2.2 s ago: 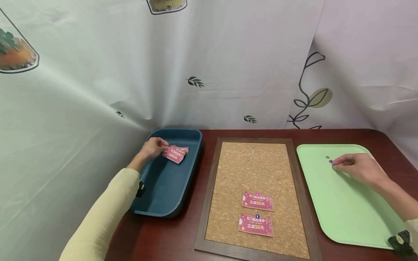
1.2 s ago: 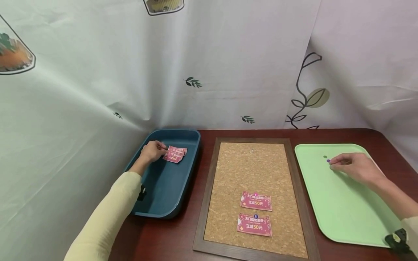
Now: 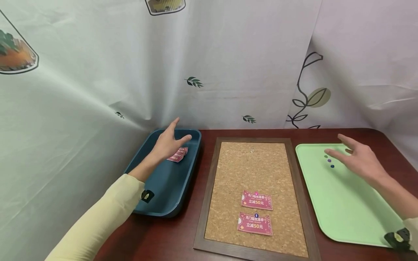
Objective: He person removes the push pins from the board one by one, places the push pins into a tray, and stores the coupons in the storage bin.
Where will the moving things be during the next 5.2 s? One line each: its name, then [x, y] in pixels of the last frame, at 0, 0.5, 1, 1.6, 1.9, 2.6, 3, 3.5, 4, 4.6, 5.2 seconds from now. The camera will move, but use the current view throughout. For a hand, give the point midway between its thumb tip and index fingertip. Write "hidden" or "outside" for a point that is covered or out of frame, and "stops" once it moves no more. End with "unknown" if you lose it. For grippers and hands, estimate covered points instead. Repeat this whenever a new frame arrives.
left hand: [180, 127] [200, 134] [222, 154] [238, 173] [243, 183] [245, 194] stops
right hand: [335, 142] [311, 145] [274, 167] [258, 188] [254, 194] stops

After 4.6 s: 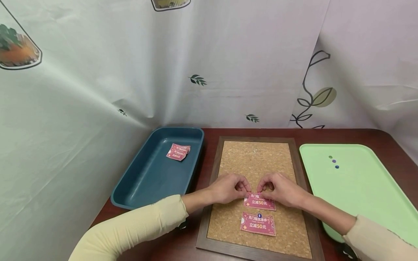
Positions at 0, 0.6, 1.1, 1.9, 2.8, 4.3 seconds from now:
pink coupon: [260, 202] [260, 201] [260, 202] [253, 190] [200, 150] [175, 157]
pink push pin: [260, 194] [259, 193] [260, 193] [268, 184] [297, 172] [332, 171]
left hand: [246, 197] [247, 196] [247, 196] [242, 184] [188, 142] [163, 149]
right hand: [257, 196] [257, 195] [258, 196] [267, 187] [298, 173] [334, 173]

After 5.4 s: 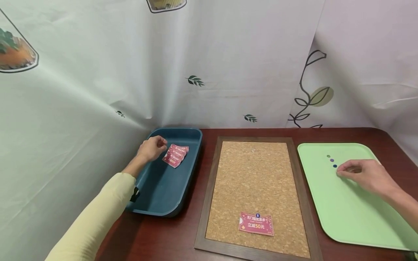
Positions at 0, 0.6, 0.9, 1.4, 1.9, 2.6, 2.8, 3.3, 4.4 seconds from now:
left hand: [161, 146] [163, 143] [163, 140] [170, 136] [181, 133] [201, 144] [205, 148] [217, 158] [234, 187]
right hand: [340, 175] [339, 172] [342, 165] [346, 155] [345, 146] [317, 150] [309, 154] [289, 167] [265, 195]

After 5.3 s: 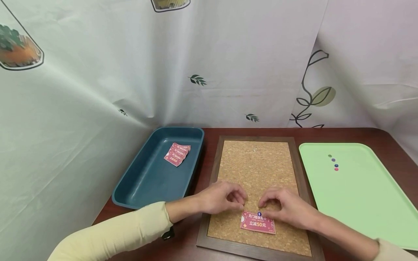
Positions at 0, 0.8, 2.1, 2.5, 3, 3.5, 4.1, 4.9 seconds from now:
left hand: [243, 208] [244, 214] stops

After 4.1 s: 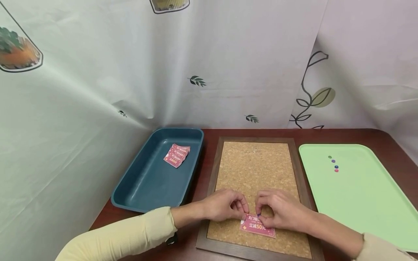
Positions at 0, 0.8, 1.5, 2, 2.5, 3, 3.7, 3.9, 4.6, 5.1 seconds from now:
pink coupon: [258, 225] [257, 225] [257, 224] [253, 215] [237, 191] [209, 166] [180, 153] [176, 154] [171, 160] [171, 161]
blue push pin: [259, 215] [259, 214] [260, 211] [263, 206] [275, 191] [296, 179] [320, 174] [324, 173] [333, 174] [336, 175]
left hand: [243, 219] [244, 219] [244, 217] [241, 206] [226, 180] [201, 157] [169, 145] [165, 147] [161, 152] [162, 154]
right hand: [258, 220] [259, 219] [261, 216] [263, 211] [275, 196] [298, 183] [324, 176] [329, 176] [337, 177] [339, 178]

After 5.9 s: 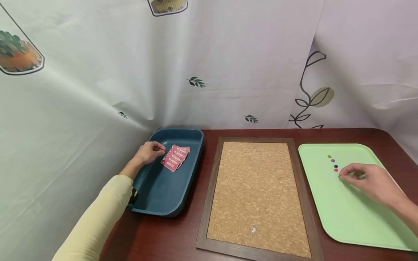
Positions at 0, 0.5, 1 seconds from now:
left hand: [159, 152] [163, 150] [167, 147]
right hand: [343, 179] [342, 179] [344, 166]

